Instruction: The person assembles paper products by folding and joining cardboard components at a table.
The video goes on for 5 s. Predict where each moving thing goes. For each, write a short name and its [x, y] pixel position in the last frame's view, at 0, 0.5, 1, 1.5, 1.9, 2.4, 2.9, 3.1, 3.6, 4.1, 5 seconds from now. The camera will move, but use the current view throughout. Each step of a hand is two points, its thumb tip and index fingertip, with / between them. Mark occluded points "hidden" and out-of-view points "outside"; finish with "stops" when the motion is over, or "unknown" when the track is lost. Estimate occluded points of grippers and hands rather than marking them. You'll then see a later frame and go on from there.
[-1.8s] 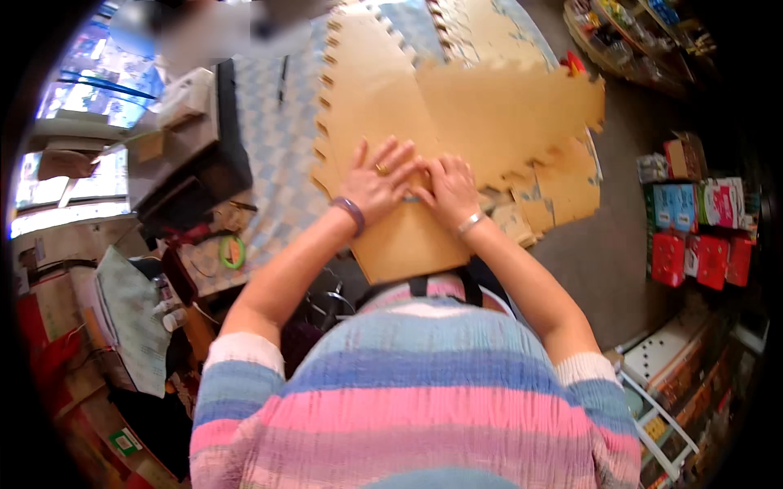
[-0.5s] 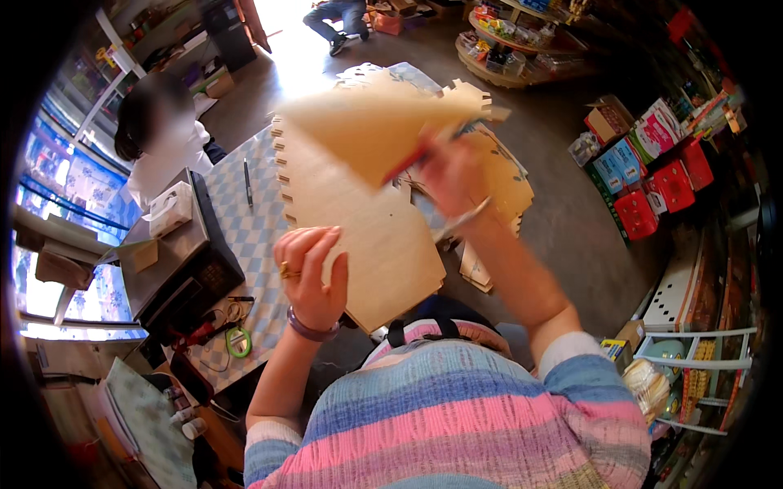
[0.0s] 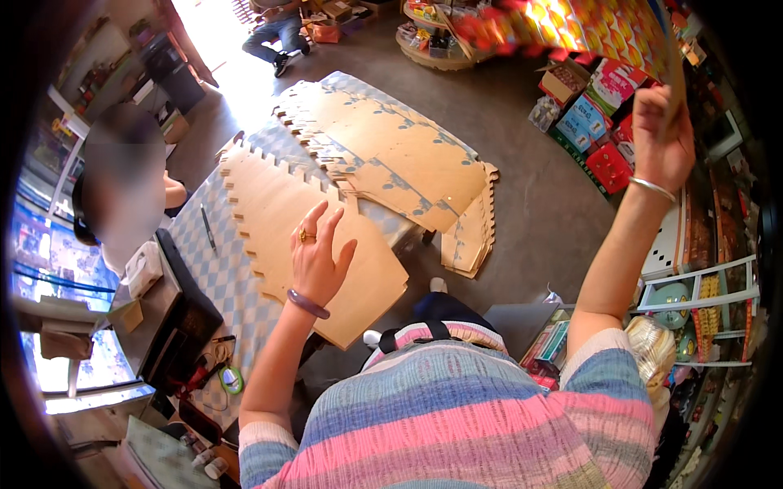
notched cardboard panel with printed face: [581, 31] [563, 122] [531, 123] [476, 206] [445, 251] stops
notched cardboard panel with printed face: [300, 226] [300, 226] [300, 226] [300, 226] [300, 226] [300, 226] [280, 255] [282, 253] [284, 249] stops
left hand: [351, 242]/[341, 210] [409, 162]/[403, 141] [397, 172]/[388, 151] unknown
right hand: [686, 112]/[681, 91] [571, 153]/[568, 148] [519, 193]/[522, 195] [468, 255]/[471, 256] [471, 274]/[481, 276] [522, 186]/[518, 180] [363, 203]/[364, 194] [363, 199]/[363, 191] [365, 197]/[361, 190] [358, 201]/[358, 187] [362, 207]/[347, 201]

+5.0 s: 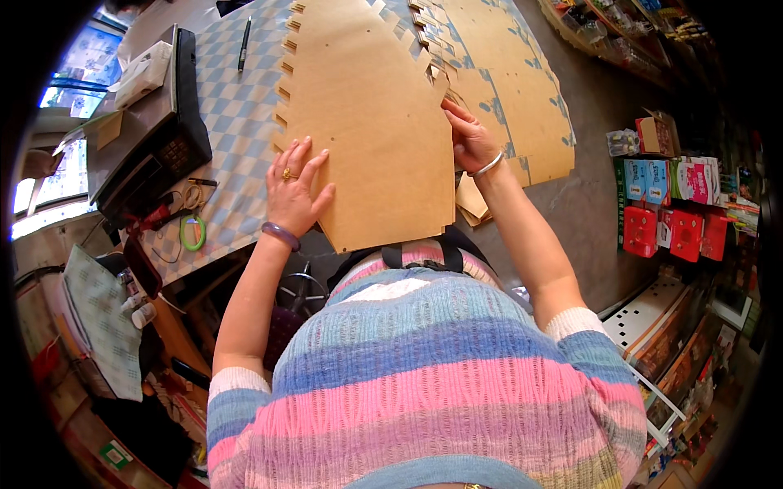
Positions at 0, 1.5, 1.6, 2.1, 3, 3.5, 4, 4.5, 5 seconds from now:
notched cardboard panel with printed face: [361, 116] [352, 103] [353, 98] [349, 77] [346, 51] [345, 48] stops
left hand: [329, 187]/[326, 154] [299, 152]/[300, 134] [302, 149]/[296, 133] [307, 132]/[278, 110] [354, 122]/[344, 86] [368, 110]/[355, 77] [346, 124]/[335, 89] [345, 129]/[333, 94] [332, 126]/[312, 84]
right hand: [447, 112]/[432, 95] [433, 129]/[425, 121] [428, 125]/[425, 117] [412, 110]/[436, 70] [368, 105]/[357, 78] [382, 99]/[372, 71] [356, 112]/[360, 80] [386, 106]/[373, 88] [390, 92]/[391, 64]

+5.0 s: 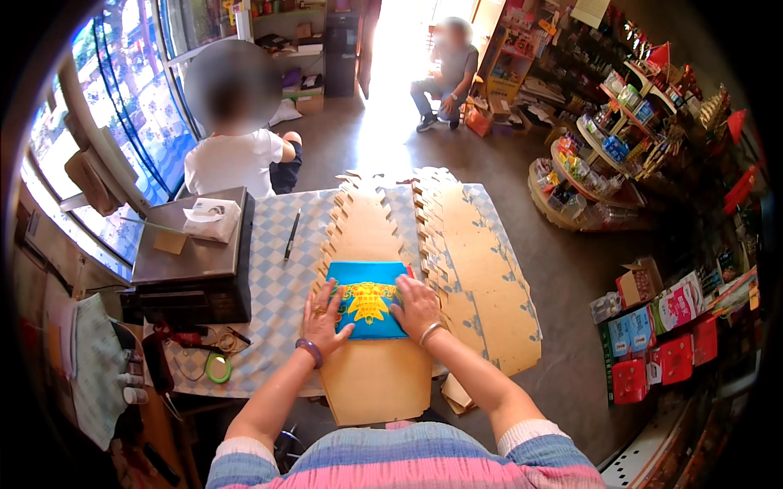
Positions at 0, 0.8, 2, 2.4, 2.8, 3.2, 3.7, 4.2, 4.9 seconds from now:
notched cardboard panel with printed face: [367, 263] [358, 262] [404, 315] [403, 315] [407, 312] [407, 309] [409, 310] [415, 309] [416, 303]
left hand: [347, 325]/[338, 289] [314, 323]/[313, 312] [352, 371]/[358, 363] [351, 371]/[358, 363] [351, 366]/[354, 363] [353, 360]/[341, 348] [376, 342]/[385, 317] [374, 338]/[375, 314] [367, 340]/[373, 318]
right hand: [395, 307]/[398, 284] [418, 280]/[419, 278] [388, 370]/[387, 369] [395, 365]/[399, 365] [393, 364]/[394, 363] [392, 362]/[405, 354] [392, 362]/[408, 352] [380, 328]/[378, 310] [376, 329]/[374, 314]

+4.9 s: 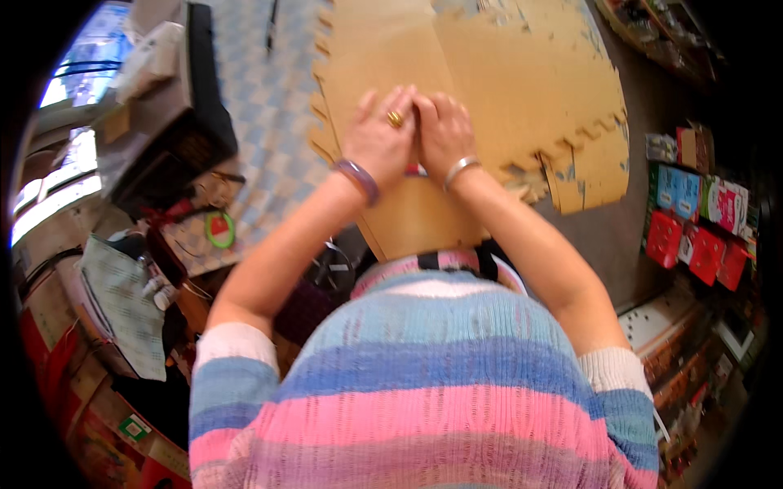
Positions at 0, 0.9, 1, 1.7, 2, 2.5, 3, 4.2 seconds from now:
notched cardboard panel with printed face: [477, 83] [472, 88] [473, 90] [471, 89] [472, 92] [472, 90] [472, 91] [502, 79]
left hand: [406, 136]/[412, 103] [412, 137]/[415, 107] [413, 138]/[416, 107] [413, 135]/[416, 106] [413, 134]/[416, 105] [410, 147]/[420, 126] [399, 178]/[414, 165] [400, 130]/[418, 116]
right hand: [418, 119]/[414, 98] [420, 126]/[415, 101] [420, 127]/[415, 102] [420, 142]/[421, 116] [428, 169]/[434, 156] [427, 163]/[436, 155] [431, 164]/[435, 158] [465, 137]/[453, 116]

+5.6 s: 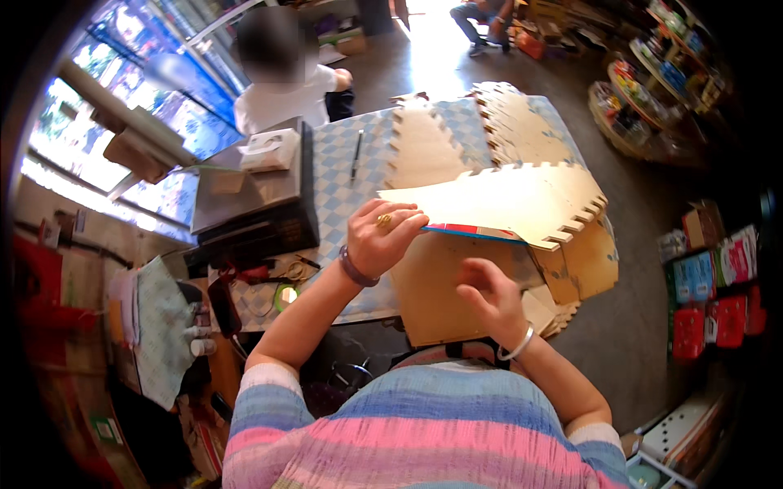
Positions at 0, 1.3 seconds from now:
notched cardboard panel with printed face: [499, 204] [662, 317]
left hand: [421, 228]/[422, 221] [530, 243]/[542, 213]
right hand: [467, 277]/[468, 265] [677, 357]/[678, 344]

